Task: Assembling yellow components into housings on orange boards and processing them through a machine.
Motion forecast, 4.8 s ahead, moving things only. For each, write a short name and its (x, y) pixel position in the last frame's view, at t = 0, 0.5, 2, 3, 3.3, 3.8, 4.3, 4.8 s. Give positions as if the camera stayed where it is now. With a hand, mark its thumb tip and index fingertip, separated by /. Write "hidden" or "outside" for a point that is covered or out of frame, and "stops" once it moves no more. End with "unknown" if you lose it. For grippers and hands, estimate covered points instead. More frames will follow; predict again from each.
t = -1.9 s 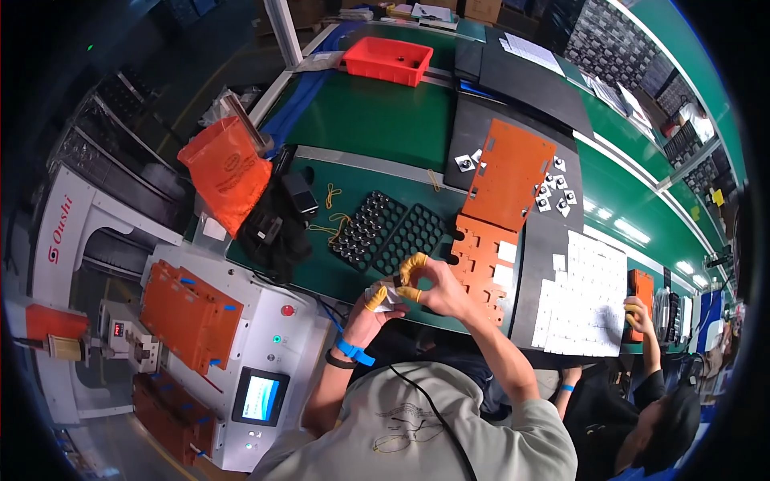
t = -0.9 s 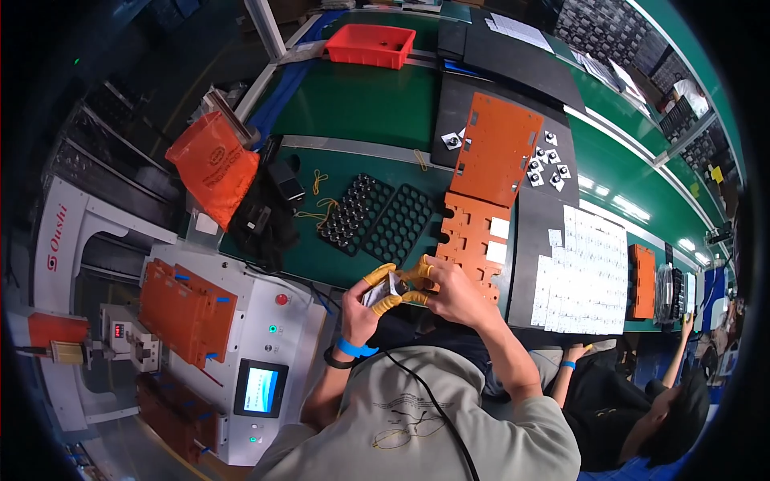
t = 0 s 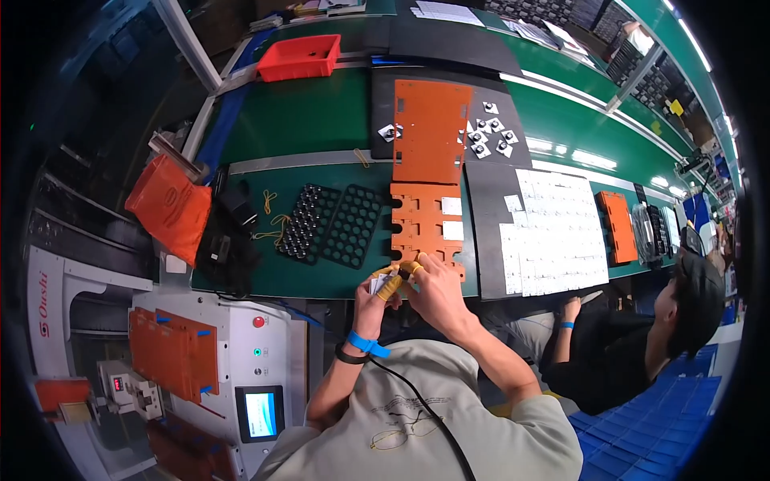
white square plate: (398, 274) (456, 256) stops
white square plate: hidden hidden (302, 299) (332, 297) (340, 296) (349, 285) (394, 263) (390, 205)
stack of white square plates: (377, 284) (369, 285) (295, 305) (321, 312) (329, 314) (335, 298) (376, 270) hidden
small round black component: hidden hidden (308, 261) (345, 287) (349, 289) (360, 281) hidden hidden
left hand: (393, 277)/(395, 265) (363, 271)/(378, 266) (305, 304)/(303, 275) (349, 305)/(324, 281) (356, 304)/(331, 282) (364, 293)/(345, 271) (388, 262)/(395, 261) (384, 203)/(376, 205)
right hand: (403, 289)/(402, 267) (461, 255)/(461, 260) (312, 269)/(308, 257) (356, 292)/(352, 277) (365, 295)/(358, 278) (374, 302)/(373, 278) (398, 265)/(397, 264) (456, 261)/(461, 244)

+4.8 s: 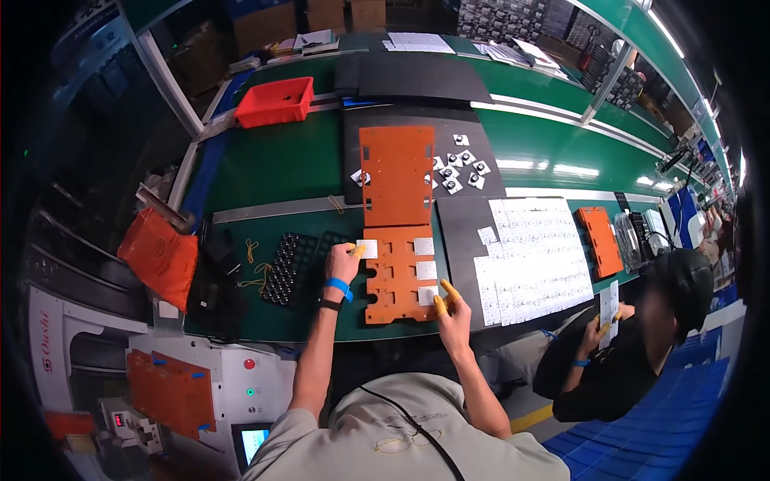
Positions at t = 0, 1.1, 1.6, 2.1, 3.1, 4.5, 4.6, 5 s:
white square plate: hidden hidden (291, 343) (297, 342) (321, 344) (325, 348) (337, 351) (354, 336)
stack of white square plates: hidden (303, 358) (292, 349) (289, 350) (308, 356) (314, 348) (320, 348) (341, 347)
small round black component: hidden hidden (292, 310) (313, 336) (332, 341) (335, 348) (335, 339) hidden
left hand: (362, 246)/(355, 248) (287, 351)/(306, 339) (282, 348)/(297, 322) (314, 349)/(300, 319) (341, 350)/(317, 326) (330, 357)/(329, 326) (318, 341)/(341, 323) (370, 340)/(360, 324)
right hand: (433, 299)/(437, 282) (300, 273)/(301, 263) (300, 319)/(297, 307) (324, 345)/(314, 326) (357, 349)/(348, 340) (356, 358)/(360, 346) (359, 358)/(336, 331) (382, 338)/(374, 322)

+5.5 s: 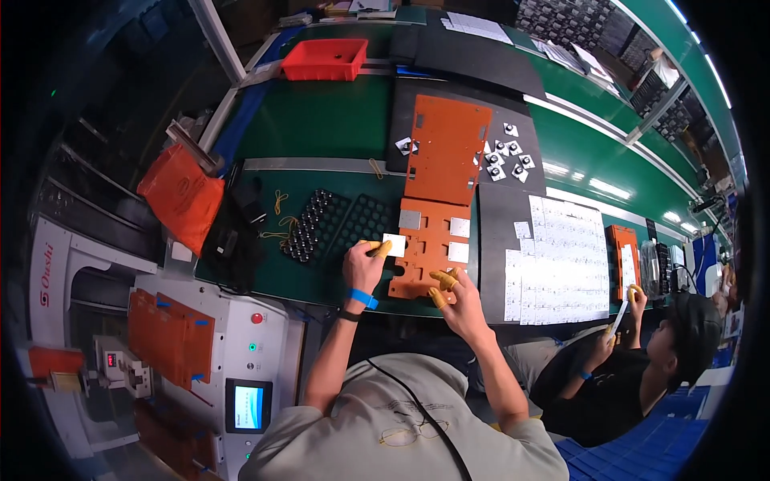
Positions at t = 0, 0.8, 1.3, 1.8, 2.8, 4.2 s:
stack of white square plates: hidden hidden (302, 320) (305, 310) (372, 296) hidden
small round black component: hidden hidden (316, 236) (310, 302) (369, 292) hidden
orange fixture lid: (446, 149) (446, 149) (446, 149) (446, 149) (446, 149) (435, 231)
left hand: (386, 245)/(378, 245) (305, 281)/(319, 285) (291, 317)/(299, 302) (310, 326)/(298, 287) (361, 307)/(363, 271) (403, 301)/(390, 286)
right hand: (432, 292)/(434, 274) (351, 253)/(353, 242) (315, 240)/(316, 230) (321, 308)/(311, 291) (381, 303)/(375, 283) (464, 253)/(463, 242)

